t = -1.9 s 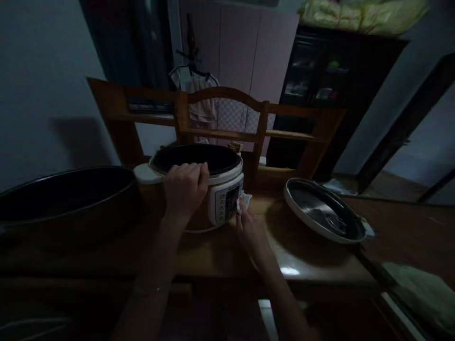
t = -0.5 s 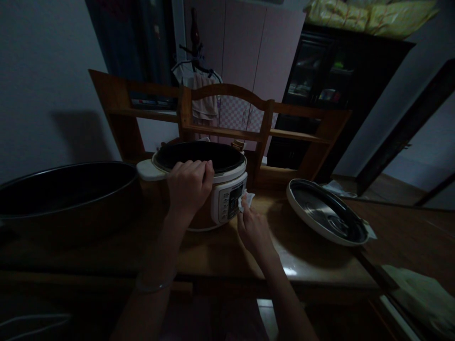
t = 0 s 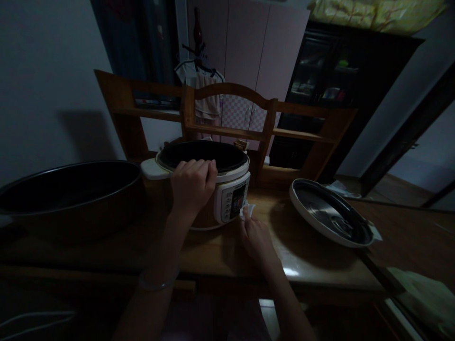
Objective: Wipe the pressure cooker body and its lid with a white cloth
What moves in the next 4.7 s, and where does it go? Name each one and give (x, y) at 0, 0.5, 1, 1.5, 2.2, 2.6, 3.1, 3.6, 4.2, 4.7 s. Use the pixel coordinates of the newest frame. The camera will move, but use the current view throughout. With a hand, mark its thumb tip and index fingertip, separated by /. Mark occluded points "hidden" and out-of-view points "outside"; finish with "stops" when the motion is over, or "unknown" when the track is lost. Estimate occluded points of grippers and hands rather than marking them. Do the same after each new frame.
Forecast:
white cloth: (247, 210) (251, 193) (249, 206) (236, 197) (224, 211) (223, 215) (222, 221) (222, 226) (232, 231) (233, 204)
right hand: (244, 220)/(245, 204) (246, 204)/(249, 185) (244, 216)/(247, 199) (229, 215)/(238, 188) (222, 233)/(224, 204) (220, 239)/(223, 210) (219, 245)/(222, 216) (221, 250)/(222, 221) (230, 249)/(232, 223) (229, 223)/(233, 197)

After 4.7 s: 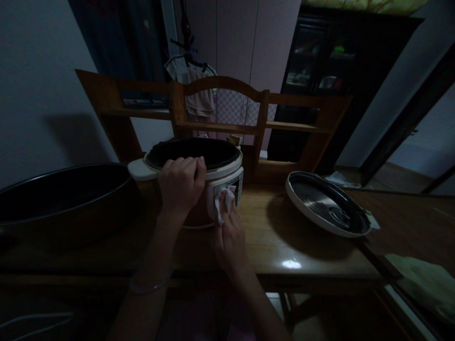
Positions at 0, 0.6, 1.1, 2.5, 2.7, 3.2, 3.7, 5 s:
white cloth: (225, 200) (223, 209) (222, 214) (239, 218) (254, 199) (241, 208) (234, 218) (242, 236)
right hand: (222, 219)/(224, 193) (222, 231)/(221, 204) (223, 236)/(221, 209) (240, 234)/(236, 211) (251, 210)/(246, 198) (236, 214)/(234, 200) (227, 227)/(232, 208) (259, 235)/(240, 221)

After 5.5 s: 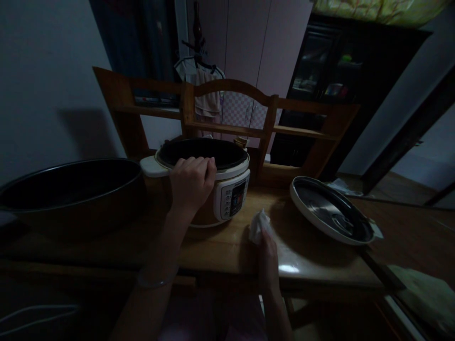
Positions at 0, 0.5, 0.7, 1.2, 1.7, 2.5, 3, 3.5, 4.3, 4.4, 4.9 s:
white cloth: (259, 226) (240, 220) (238, 221) (233, 225) (233, 237) (246, 214) (261, 206) (237, 218) (251, 174) (253, 177) (249, 194)
right hand: (263, 230)/(257, 222) (239, 222)/(233, 219) (236, 225)/(232, 217) (228, 229)/(226, 215) (242, 236)/(235, 231) (255, 214)/(246, 206) (259, 210)/(254, 204) (236, 228)/(232, 220) (251, 181)/(242, 173) (252, 182)/(241, 176) (251, 201)/(242, 210)

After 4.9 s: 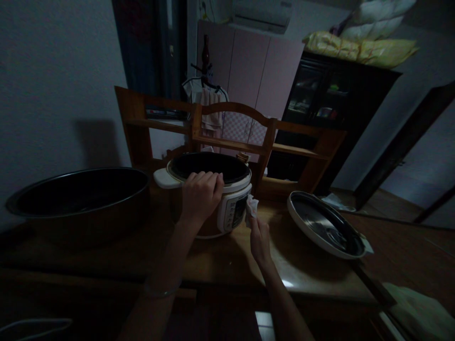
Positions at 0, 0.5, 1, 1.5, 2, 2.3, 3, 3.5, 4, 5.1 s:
white cloth: (251, 207) (256, 186) (252, 209) (254, 196) (256, 183) (250, 207) (256, 186) (232, 200) (223, 219) (222, 223)
right hand: (254, 214)/(244, 223) (257, 190)/(249, 191) (257, 207)/(250, 217) unknown

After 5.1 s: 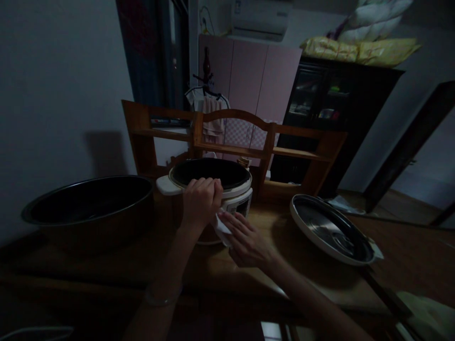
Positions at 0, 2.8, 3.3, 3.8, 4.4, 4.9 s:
white cloth: (223, 228) (272, 227) (253, 204) (235, 223) (252, 199) (238, 211)
right hand: (231, 248)/(219, 232) (282, 260)/(258, 230) (249, 214)/(250, 197) (231, 245)/(232, 220) (248, 212)/(252, 192) (232, 235)/(237, 208)

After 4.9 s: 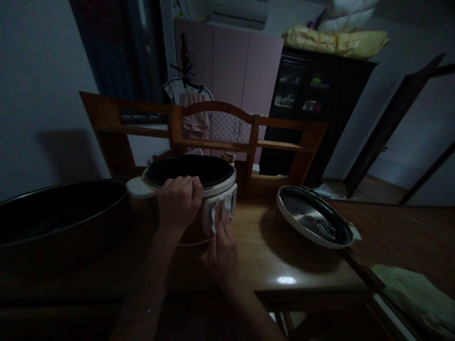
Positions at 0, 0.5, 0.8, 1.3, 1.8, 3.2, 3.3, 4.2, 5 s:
white cloth: (221, 208) (239, 213) (241, 194) (223, 199) (209, 221) (219, 212) (211, 217) (214, 208) (245, 204)
right hand: (215, 234)/(219, 205) (238, 229)/(234, 209) (238, 204)/(239, 185) (220, 224)/(219, 199) (209, 249)/(205, 219) (215, 234)/(216, 209) (210, 243)/(209, 217) (213, 229)/(212, 205) (246, 221)/(242, 204)

